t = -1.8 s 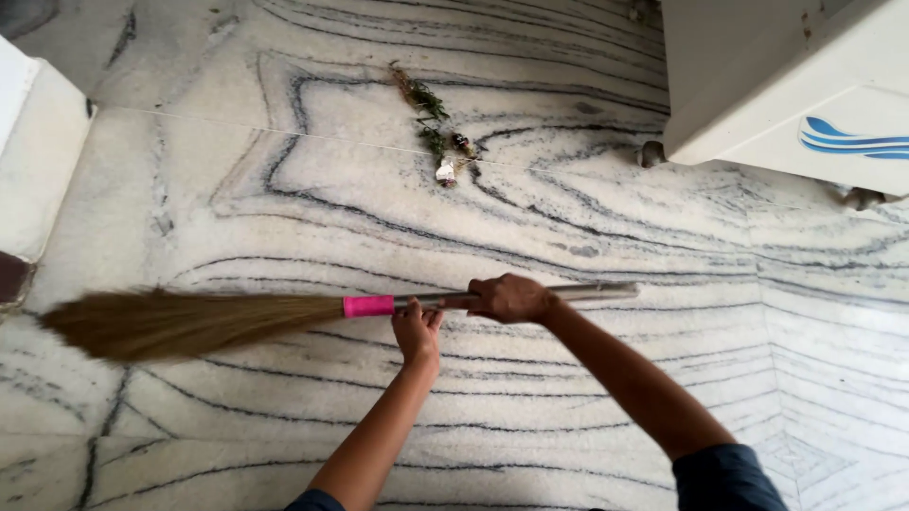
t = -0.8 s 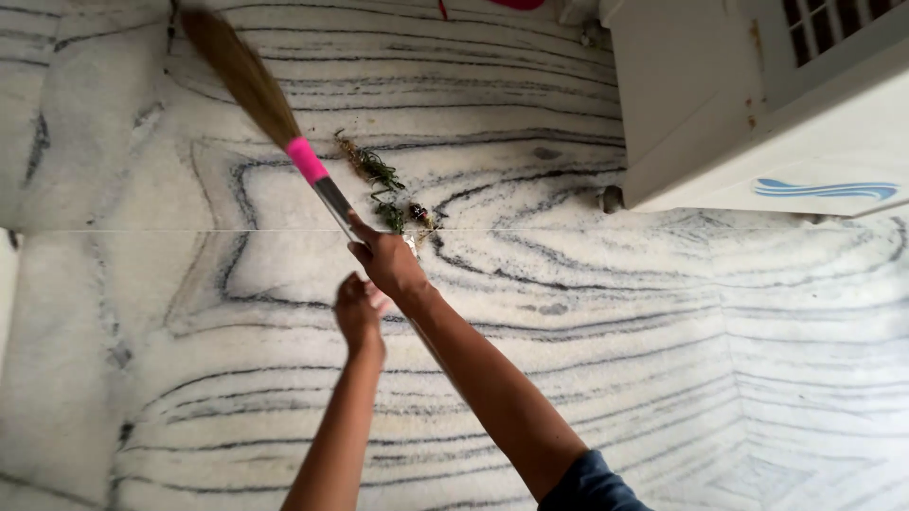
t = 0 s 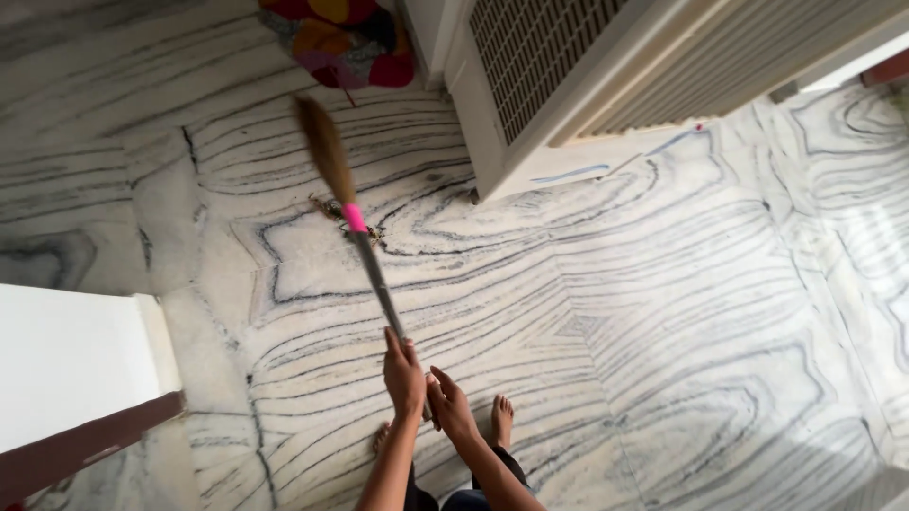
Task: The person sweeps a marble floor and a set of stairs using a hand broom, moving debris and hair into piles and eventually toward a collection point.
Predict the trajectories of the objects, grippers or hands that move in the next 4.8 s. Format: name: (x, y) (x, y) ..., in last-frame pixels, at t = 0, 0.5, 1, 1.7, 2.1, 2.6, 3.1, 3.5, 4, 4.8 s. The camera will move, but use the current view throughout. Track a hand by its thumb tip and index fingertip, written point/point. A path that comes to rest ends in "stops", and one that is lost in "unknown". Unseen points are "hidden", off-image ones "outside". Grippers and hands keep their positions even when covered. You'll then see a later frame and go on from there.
grass broom with pink collar and metal handle: (354, 219) (471, 266) (400, 333) (246, 156) (246, 157) (305, 268) (343, 186) (284, 165) (346, 149) (284, 85)
left hand: (404, 340)/(381, 327) (460, 393)/(456, 373) (377, 424)/(394, 424) (246, 278)/(255, 285) (260, 303)/(277, 303) (275, 362)/(285, 366) (299, 307)/(315, 315) (307, 275)/(319, 280) (355, 236)/(356, 228) (308, 180)/(316, 180)
right hand: (430, 378)/(429, 369) (463, 396)/(453, 401) (375, 415)/(389, 422) (244, 267)/(271, 252) (254, 286)/(275, 266) (270, 351)/(288, 342) (299, 304)/(320, 294) (311, 271)/(324, 256) (363, 227)/(370, 217) (324, 188)/(334, 179)

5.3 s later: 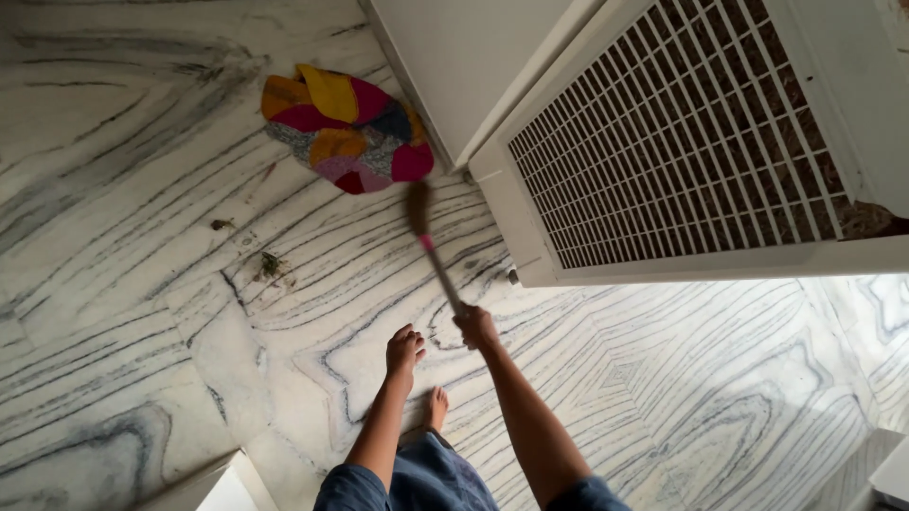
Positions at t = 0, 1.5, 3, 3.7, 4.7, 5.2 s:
grass broom with pink collar and metal handle: (426, 243) (389, 120) (415, 17) (362, 3) (334, 226) (396, 438)
multicolored patchwork cloth mat: (347, 129) (347, 129) (255, 81) (285, 3) (317, 298) (364, 445)
left hand: (414, 330)/(414, 322) (365, 212)/(354, 218) outside outside (318, 313)/(307, 306) (386, 500)/(368, 497)
right hand: (454, 315)/(458, 300) (462, 144)/(463, 138) (529, 106)/(526, 89) (444, 99)/(442, 92) (450, 251)/(450, 253) (515, 406)/(485, 395)

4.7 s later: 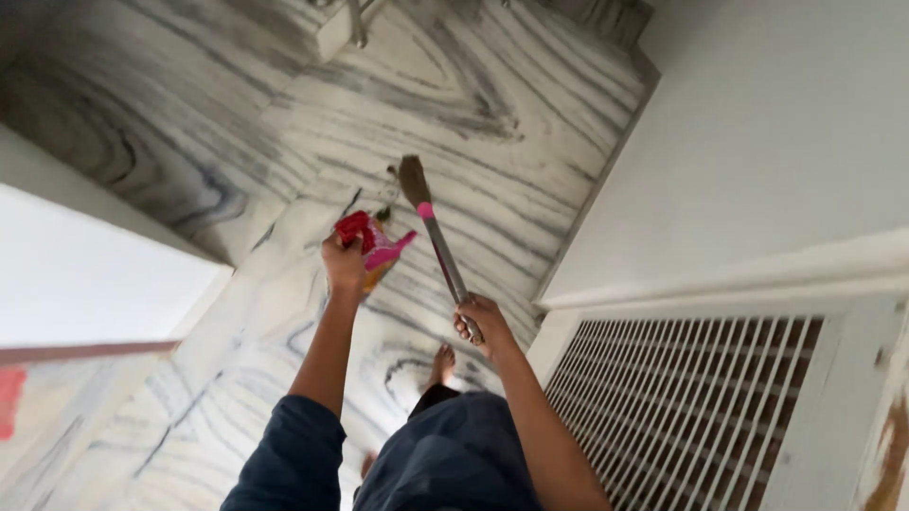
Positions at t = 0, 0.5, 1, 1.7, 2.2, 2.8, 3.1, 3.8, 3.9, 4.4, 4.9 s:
grass broom with pink collar and metal handle: (426, 212) (290, 364) (343, 341) (365, 287) (424, 243) (293, 235) (317, 188) (302, 132) (243, 139) (249, 103) (208, 110)
multicolored patchwork cloth mat: (372, 247) (272, 357) (252, 409) (289, 351) (269, 362) stops
clump of green leaf debris: (382, 214) (382, 214) (382, 214) (382, 214) (447, 181) stops
left hand: (360, 236)/(362, 226) (234, 382)/(232, 364) (212, 418)/(208, 404) (267, 381)/(252, 367) (376, 322)/(361, 304) (290, 280)/(292, 269) (296, 268)/(299, 259) (287, 210)/(286, 205) (275, 209)/(275, 208) (254, 200)/(255, 200) (233, 166)/(241, 169)
right hand: (460, 305)/(459, 307) (364, 458)/(362, 428) (385, 417)/(387, 401) (393, 345)/(396, 334) (436, 331)/(446, 315) (308, 299)/(316, 292) (319, 286)/(333, 272) (311, 220)/(323, 205) (281, 221)/(284, 205) (275, 181)/(284, 174) (247, 164)/(259, 160)

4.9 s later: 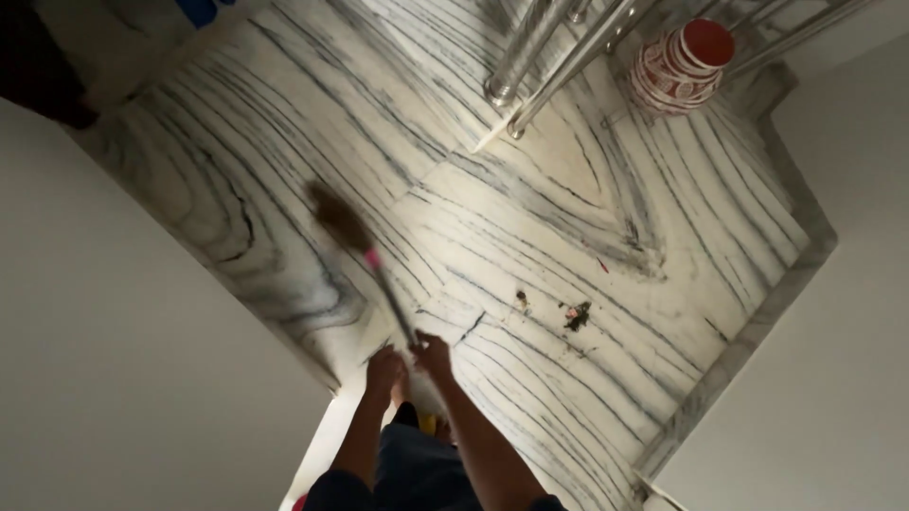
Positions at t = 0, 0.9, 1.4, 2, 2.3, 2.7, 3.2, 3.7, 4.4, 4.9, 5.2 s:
grass broom with pink collar and metal handle: (372, 260) (333, 146) (252, 72) (366, 85) (400, 138) (439, 181) (411, 234) (497, 263) (483, 321) (559, 381) (525, 403)
left hand: (395, 349)/(397, 342) (336, 280)/(338, 274) (314, 168)/(313, 166) (342, 170)/(342, 165) (356, 224)/(361, 224) (382, 249)/(383, 239) (409, 311)/(408, 298) (421, 358)/(423, 346) (452, 419)/(451, 405) (518, 474)/(513, 460) (526, 486)/(521, 470)
right hand: (407, 343)/(415, 327) (353, 257)/(368, 234) (298, 144)/(298, 138) (369, 155)/(376, 158) (365, 238)/(380, 227) (429, 251)/(433, 248) (422, 314)/(436, 296) (466, 359)/(483, 347) (470, 424)/(481, 402) (554, 460)/(550, 455) outside/(544, 488)

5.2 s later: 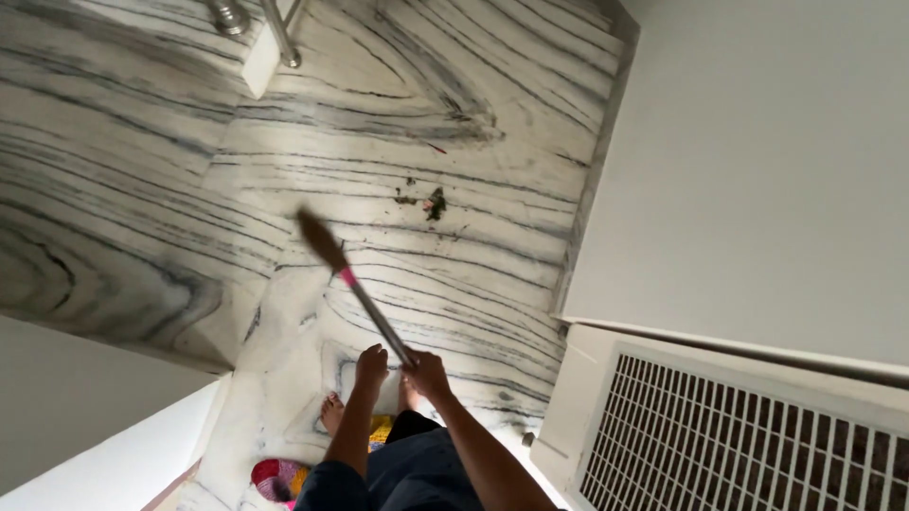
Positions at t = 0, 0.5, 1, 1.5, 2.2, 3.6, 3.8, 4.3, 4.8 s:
grass broom with pink collar and metal handle: (347, 275) (488, 217) (455, 203) (271, 102) (296, 142) (296, 4) outside outside (409, 3)
left hand: (387, 347)/(386, 339) (410, 328)/(409, 317) (407, 279)/(405, 272) (284, 210)/(292, 202) (303, 212)/(312, 215) (296, 82)/(302, 94) (292, 50)/(298, 58) (280, 1)/(289, 8) (347, 50)/(356, 58)
right hand: (402, 360)/(403, 340) (498, 300)/(506, 287) (456, 300)/(467, 286) (279, 198)/(295, 184) (301, 226)/(314, 219) (300, 76)/(314, 77) (300, 55)/(313, 56) outside/(303, 5) (342, 64)/(363, 73)

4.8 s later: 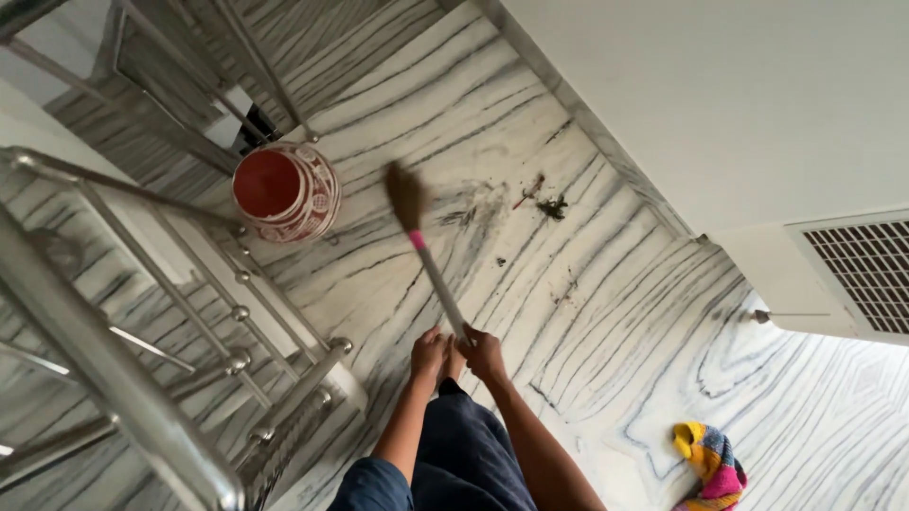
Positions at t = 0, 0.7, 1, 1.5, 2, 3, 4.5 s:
grass broom with pink collar and metal handle: (416, 240) (421, 191) (391, 189) (495, 139) (542, 136) (684, 386) (573, 310)
left hand: (445, 330)/(444, 320) (433, 299)/(430, 290) (438, 283)/(436, 274) (477, 245)/(478, 236) (495, 246)/(497, 244) (599, 436)/(593, 424) (522, 368)/(518, 357)
right hand: (460, 343)/(465, 323) (462, 277)/(466, 262) (441, 259)/(444, 245) (505, 242)/(516, 230) (489, 243)/(516, 244) (600, 446)/(605, 447) (533, 364)/(535, 367)

